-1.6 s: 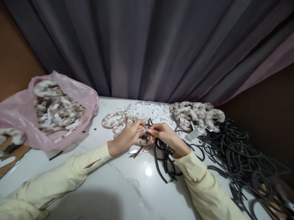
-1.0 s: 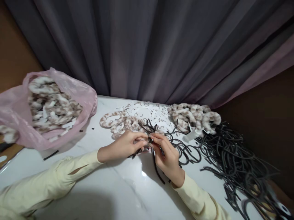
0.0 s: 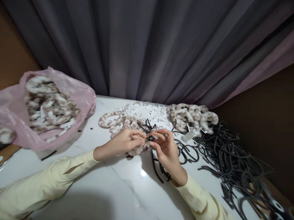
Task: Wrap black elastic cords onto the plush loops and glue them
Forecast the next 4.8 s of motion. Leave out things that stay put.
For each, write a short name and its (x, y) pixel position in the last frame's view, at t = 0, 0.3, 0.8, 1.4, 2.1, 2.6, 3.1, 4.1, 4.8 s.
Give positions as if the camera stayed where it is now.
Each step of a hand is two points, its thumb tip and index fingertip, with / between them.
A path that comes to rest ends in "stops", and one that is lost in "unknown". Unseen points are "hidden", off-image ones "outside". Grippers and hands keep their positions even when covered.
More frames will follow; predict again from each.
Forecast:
brown and white plush loop: (139, 148) (139, 147) (135, 159) (137, 153) (143, 145) (139, 152) (139, 157) (137, 155) (139, 158)
left hand: (146, 140)/(148, 140) (147, 138)/(147, 146) (149, 146)/(149, 154) (149, 148)/(151, 146) (145, 142)/(142, 152) (145, 140)/(139, 149) (148, 146)/(143, 153) (146, 144)/(144, 151) (147, 149)/(143, 154)
right hand: (152, 141)/(158, 133) (153, 144)/(158, 136) (150, 150)/(156, 138) (156, 148)/(161, 140) (154, 144)/(148, 138) (156, 146)/(144, 137) (157, 148)/(145, 144) (151, 147)/(150, 153) (153, 148)/(145, 145)

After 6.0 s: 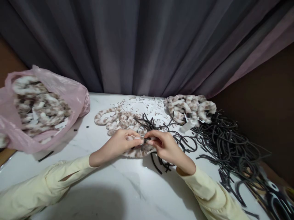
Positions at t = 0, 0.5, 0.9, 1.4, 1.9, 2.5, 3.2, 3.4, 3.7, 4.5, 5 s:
brown and white plush loop: (137, 151) (135, 153) (129, 151) (129, 150) (132, 149) (136, 149) (145, 149) (149, 150) (147, 153) (137, 161) (133, 170)
left hand: (143, 141)/(141, 143) (142, 141)/(140, 146) (142, 136)/(133, 143) (141, 135)/(136, 142) (139, 139)/(139, 144) (141, 147)/(140, 154) (143, 151)/(148, 150) (150, 153)/(150, 155) (148, 156)/(147, 163) (152, 153)/(151, 158) (153, 164)/(149, 167)
right hand: (150, 141)/(144, 140) (149, 141)/(144, 137) (144, 146)/(142, 136) (151, 142)/(144, 143) (146, 142)/(142, 137) (141, 145)/(148, 153) (149, 146)/(145, 146) (158, 152)/(151, 146) (157, 155)/(158, 144) (155, 157)/(161, 144) (151, 164)/(154, 146)

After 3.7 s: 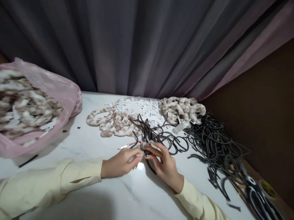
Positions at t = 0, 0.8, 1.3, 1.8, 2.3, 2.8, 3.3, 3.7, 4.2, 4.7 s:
brown and white plush loop: (142, 153) (132, 162) (127, 172) (128, 171) (127, 173) (128, 173) (129, 171) (130, 170) (132, 167) (134, 159)
small white glue bottle: (179, 128) (179, 128) (179, 128) (179, 128) (179, 128) (179, 128) (179, 128) (179, 128) (180, 127) (169, 146)
left hand: (143, 157)/(142, 164) (147, 154)/(146, 158) (148, 165)/(144, 168) (147, 154)/(146, 165) (148, 168)/(145, 172) (148, 161)/(143, 169) (147, 156)/(145, 164) (148, 155)/(145, 163) (149, 153)/(145, 160) (143, 141)/(142, 148)
right hand: (152, 156)/(152, 145) (149, 157)/(155, 145) (145, 165)/(148, 146) (146, 164)/(150, 147) (146, 165)/(148, 148) (147, 163)/(149, 147) (149, 161)/(148, 166) (164, 145)/(163, 145) (175, 128)/(178, 127) (169, 146)/(167, 145)

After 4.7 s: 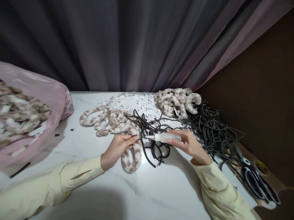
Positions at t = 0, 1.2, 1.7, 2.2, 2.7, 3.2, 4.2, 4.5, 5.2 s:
small white glue bottle: (166, 138) (159, 143) (159, 143) (161, 141) (160, 142) (160, 143) (161, 143) (162, 142) (175, 128)
right hand: (166, 139)/(164, 137) (156, 143)/(158, 142) (156, 144)/(158, 142) (159, 142)/(160, 141) (156, 143)/(158, 142) (157, 144)/(159, 141) (158, 144)/(159, 142) (159, 144)/(161, 142) (175, 128)/(173, 128)

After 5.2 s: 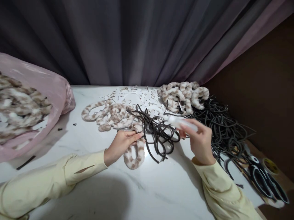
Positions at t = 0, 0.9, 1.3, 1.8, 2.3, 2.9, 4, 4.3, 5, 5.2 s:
small white glue bottle: (182, 124) (184, 113) stops
small thread snips: hidden hidden hidden hidden hidden (130, 132) (160, 137) (151, 140) (149, 140) (148, 140)
left hand: (145, 133)/(145, 139) (145, 133)/(145, 139) (145, 134)/(145, 140) (146, 136)/(144, 140) (146, 138)/(144, 143) (146, 141)/(135, 148) (145, 135)/(144, 144) (144, 133)/(142, 143) (143, 132)/(141, 141) (143, 132)/(140, 141)
right hand: (181, 124)/(179, 124) (179, 115)/(184, 114) (205, 125)/(204, 125) (271, 185)/(269, 188) (257, 179)/(250, 178) (145, 131)/(141, 134) (167, 143)/(160, 138) (155, 139)/(158, 148) (151, 142)/(156, 151) (150, 141)/(154, 151)

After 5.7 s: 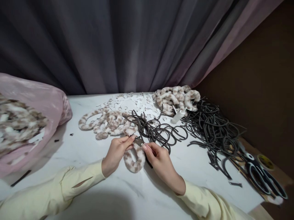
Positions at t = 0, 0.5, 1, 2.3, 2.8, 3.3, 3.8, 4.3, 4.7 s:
small thread snips: (140, 143) (140, 142) (141, 142) (146, 145) stops
left hand: (138, 136)/(135, 145) (138, 136)/(130, 146) (137, 134)/(134, 143) (139, 139)/(143, 141) (140, 141)/(143, 142) (140, 141)/(141, 145) (140, 140)/(141, 144) stops
right hand: (143, 145)/(142, 152) (143, 145)/(142, 152) (144, 145)/(146, 150) (148, 144)/(147, 150) (148, 144)/(150, 155) (148, 149)/(148, 155) (146, 151)/(149, 153) (152, 146)/(153, 151) (147, 147)/(152, 155)

